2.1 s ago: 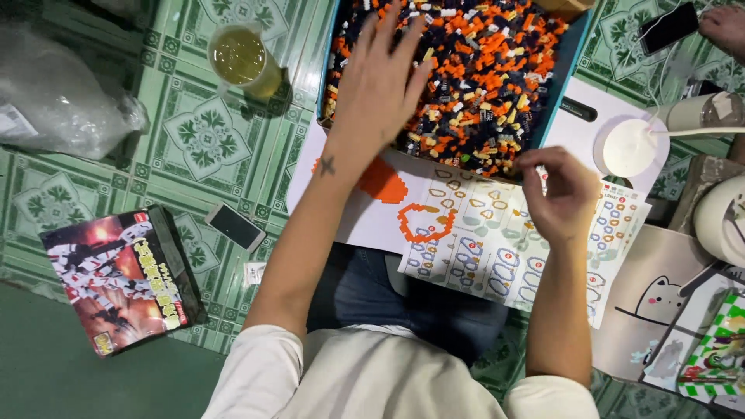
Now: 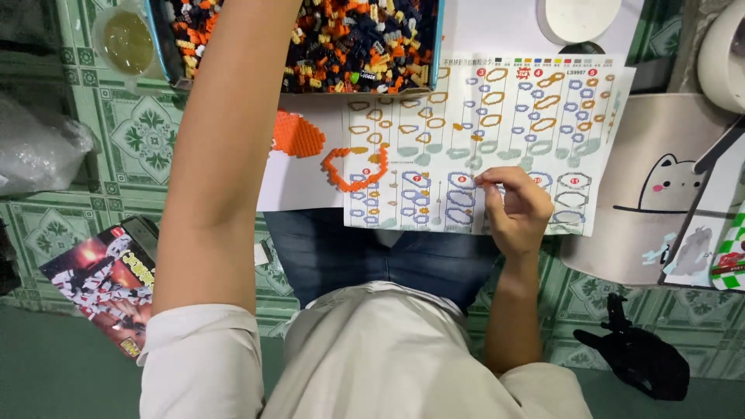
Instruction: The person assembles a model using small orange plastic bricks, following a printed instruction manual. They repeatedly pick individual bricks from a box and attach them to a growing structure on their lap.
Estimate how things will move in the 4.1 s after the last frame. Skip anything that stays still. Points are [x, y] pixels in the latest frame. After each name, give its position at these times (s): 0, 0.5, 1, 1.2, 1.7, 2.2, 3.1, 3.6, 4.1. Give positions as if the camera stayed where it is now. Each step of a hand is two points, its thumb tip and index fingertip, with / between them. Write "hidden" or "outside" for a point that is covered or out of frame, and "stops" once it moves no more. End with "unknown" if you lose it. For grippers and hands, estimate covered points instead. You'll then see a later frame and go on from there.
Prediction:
open ring of orange bricks: [355, 168] [355, 168] [355, 168] [355, 168] [356, 161] [359, 170] [356, 178] [359, 180] [389, 148]
small orange brick: [478, 180] [470, 167] [461, 168] [445, 170] [429, 171] [426, 171] [436, 177] [442, 193] [431, 185]
long orange brick: hidden hidden hidden [414, 179] [396, 189] stops
right hand: [487, 179]/[483, 176] [477, 167]/[475, 164] [464, 175]/[470, 165] [447, 170]/[451, 167] [435, 170]/[432, 168] [435, 173]/[432, 169] [439, 177]/[432, 168] [440, 192]/[445, 188] [439, 190]/[435, 184]

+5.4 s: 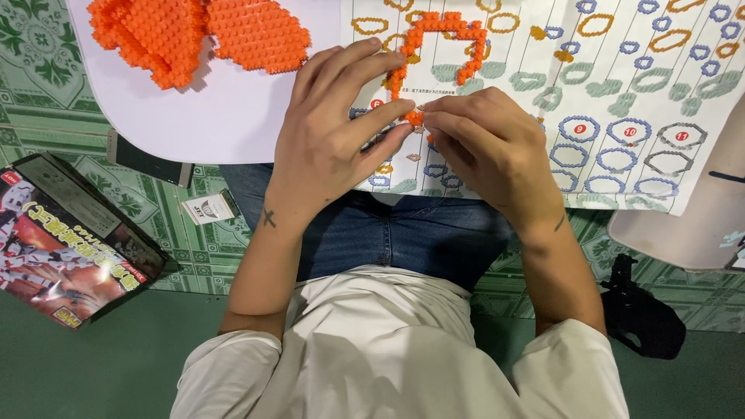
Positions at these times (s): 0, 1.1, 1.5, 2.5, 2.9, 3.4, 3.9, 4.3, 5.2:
open ring of orange bricks: [436, 61] [435, 63] [433, 67] [427, 78] [417, 78] [379, 115] [387, 111] [386, 116] [387, 109]
long orange brick: [431, 139] [431, 139] [431, 139] [431, 139] [431, 139] [439, 132] [448, 125] [454, 120] [448, 110]
left hand: [407, 122]/[408, 108] [409, 123]/[409, 108] [408, 126]/[406, 111] [401, 133]/[403, 115] [406, 135]/[393, 122] [413, 154]/[403, 125] [395, 151]/[400, 123] [385, 150]/[390, 121] [395, 154]/[382, 118]
right hand: [435, 130]/[429, 119] [433, 130]/[425, 119] [430, 127]/[423, 121] [426, 141]/[415, 128] [429, 147]/[418, 128] [445, 145]/[444, 137] [456, 123]/[451, 112] [465, 124]/[453, 109] [459, 112]/[450, 91]

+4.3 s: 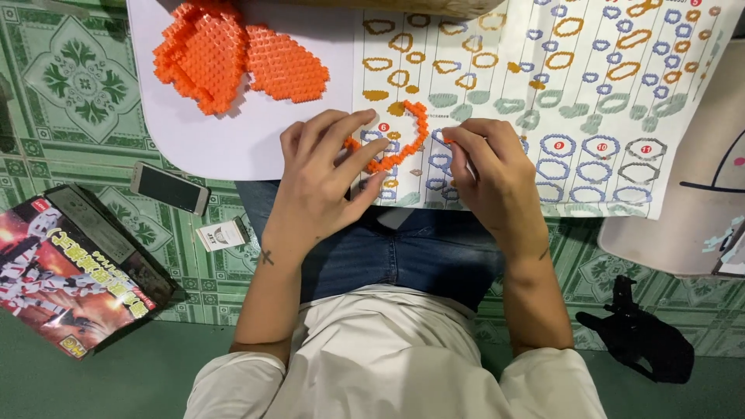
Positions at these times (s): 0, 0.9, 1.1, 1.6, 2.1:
open ring of orange bricks: [388, 136] [388, 130] [390, 129] [393, 124] [395, 116]
left hand: [387, 166]/[392, 140] [396, 169]/[384, 138] [381, 158]/[376, 135] [364, 136]/[363, 128] [361, 126]/[364, 122]
right hand: [457, 141]/[445, 129] [451, 132]/[443, 115] [450, 133]/[443, 116] [455, 124]/[447, 111] [454, 123]/[447, 111]

